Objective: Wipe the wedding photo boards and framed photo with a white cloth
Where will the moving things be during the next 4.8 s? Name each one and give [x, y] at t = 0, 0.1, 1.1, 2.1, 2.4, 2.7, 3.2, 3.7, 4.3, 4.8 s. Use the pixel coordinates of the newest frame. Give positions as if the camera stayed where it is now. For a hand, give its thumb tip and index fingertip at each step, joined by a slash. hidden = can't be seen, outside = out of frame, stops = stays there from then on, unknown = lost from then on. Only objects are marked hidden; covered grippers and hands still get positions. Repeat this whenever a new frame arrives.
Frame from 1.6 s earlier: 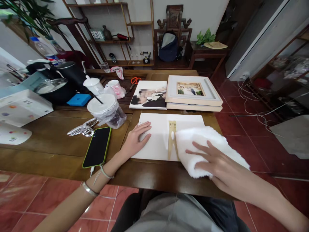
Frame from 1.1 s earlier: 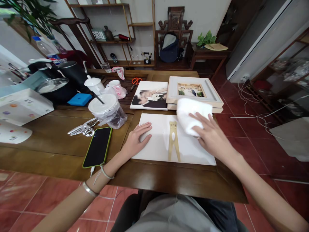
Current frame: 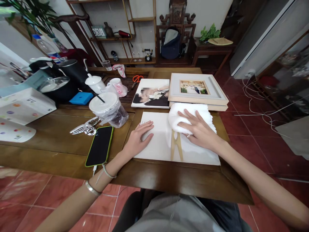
white cloth: [191, 120] [190, 121] [186, 126] [179, 128] [167, 132] [165, 160] [173, 119] [160, 116] [206, 127] [210, 118]
right hand: [191, 133]/[178, 127] [188, 135]/[175, 129] [181, 133]/[169, 126] [172, 143]/[163, 129] [153, 150]/[147, 143] [157, 184]/[149, 180] [185, 131]/[162, 120] [161, 121]/[151, 116] [206, 125]/[193, 116] [214, 132]/[197, 134]

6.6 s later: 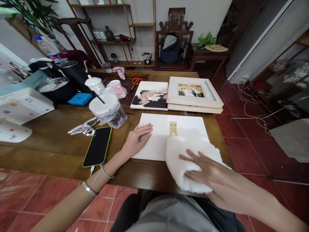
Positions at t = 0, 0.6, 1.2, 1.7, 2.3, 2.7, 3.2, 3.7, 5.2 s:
white cloth: [192, 162] [182, 127] [184, 162] [179, 123] [177, 157] [168, 124] [171, 152] [176, 120] [167, 120]
left hand: [151, 135]/[155, 131] [151, 135]/[155, 131] [151, 135]/[155, 131] [150, 133]/[153, 125] [149, 132]/[153, 126] [149, 131]/[155, 126] [148, 131]/[153, 125] [148, 131]/[152, 124] [150, 134]/[154, 128]
right hand: [212, 181]/[184, 174] [183, 138]/[169, 131] [185, 188]/[167, 175] [175, 137]/[162, 127] [191, 177]/[168, 170] [173, 141]/[157, 129] [163, 177]/[152, 166] [186, 137]/[169, 127] [166, 117]/[164, 119]

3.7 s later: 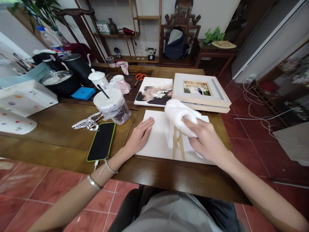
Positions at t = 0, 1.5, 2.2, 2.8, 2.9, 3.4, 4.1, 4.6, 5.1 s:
white cloth: [182, 119] [172, 118] [233, 128] [204, 126] [206, 130] [219, 161] [189, 129] [204, 138] [177, 130]
left hand: [152, 128]/[156, 121] [154, 132]/[158, 126] [154, 132]/[158, 126] [154, 132]/[158, 126] [154, 132]/[158, 127] [154, 132]/[158, 127] [154, 132]/[158, 127] [151, 131]/[147, 119] [148, 123]/[148, 118]
right hand: [192, 136]/[175, 125] [171, 115]/[169, 117] [239, 125]/[235, 128] [207, 141]/[190, 133] [210, 146]/[191, 138] [249, 178]/[222, 164] [186, 146]/[171, 140] [217, 157]/[199, 152] [175, 153]/[162, 144]

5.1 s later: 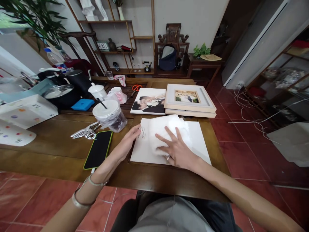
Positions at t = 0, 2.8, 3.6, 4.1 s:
white cloth: [169, 134] [210, 158] [196, 155] [196, 155]
dark wedding photo board with white back: [170, 142] [167, 163] [146, 153] [144, 153]
left hand: [142, 129]/[143, 125] [148, 189]/[151, 188] [134, 182]/[135, 178] [127, 180]/[131, 186]
right hand: [168, 156]/[156, 149] [204, 140]/[197, 141] [159, 120]/[156, 107] [150, 114]/[144, 106]

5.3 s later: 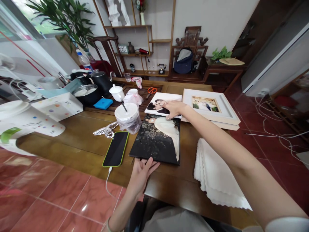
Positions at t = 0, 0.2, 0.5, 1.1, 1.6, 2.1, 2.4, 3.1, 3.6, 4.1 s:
dark wedding photo board with white back: [158, 138] [157, 133] [157, 132] [156, 133] [155, 135] [154, 137] [155, 135] [158, 124] [157, 119] [157, 118]
white wedding portrait board: [164, 104] [164, 103] [164, 100] [164, 102] [164, 99] [162, 102] [161, 100] [159, 95] [160, 99] [161, 103]
left hand: [154, 157]/[148, 150] [154, 146]/[147, 145] [154, 144]/[147, 142] [153, 145]/[145, 141] [152, 151]/[143, 146] [152, 152]/[143, 147] [153, 151]/[143, 146] [157, 132]/[150, 131] [159, 121]/[153, 120] [153, 115]/[157, 112]
right hand: [168, 118]/[157, 108] [168, 116]/[158, 106] [162, 113]/[161, 107] [165, 113]/[162, 107] [167, 109]/[164, 104] [164, 110]/[159, 106] [161, 107]/[154, 101] [163, 104]/[155, 98] [165, 108]/[157, 102] [163, 114]/[157, 110]

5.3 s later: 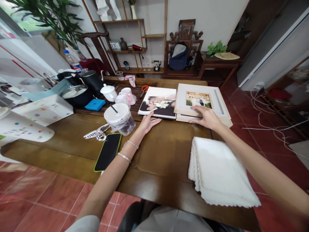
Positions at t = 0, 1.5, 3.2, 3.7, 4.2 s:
white cloth: [220, 173] [220, 173] [227, 170] [275, 164] [254, 147]
framed photo of couple under golden arch: [199, 101] [202, 100] [172, 162] [174, 167] [185, 167]
left hand: [155, 111]/[156, 111] [176, 101]/[169, 107] [136, 158]/[138, 151] [141, 162]/[142, 157] [157, 162]/[157, 158]
right hand: [190, 121]/[191, 109] [224, 96]/[228, 94] [229, 162]/[227, 153] [292, 169]/[289, 158] [272, 166]/[287, 165]

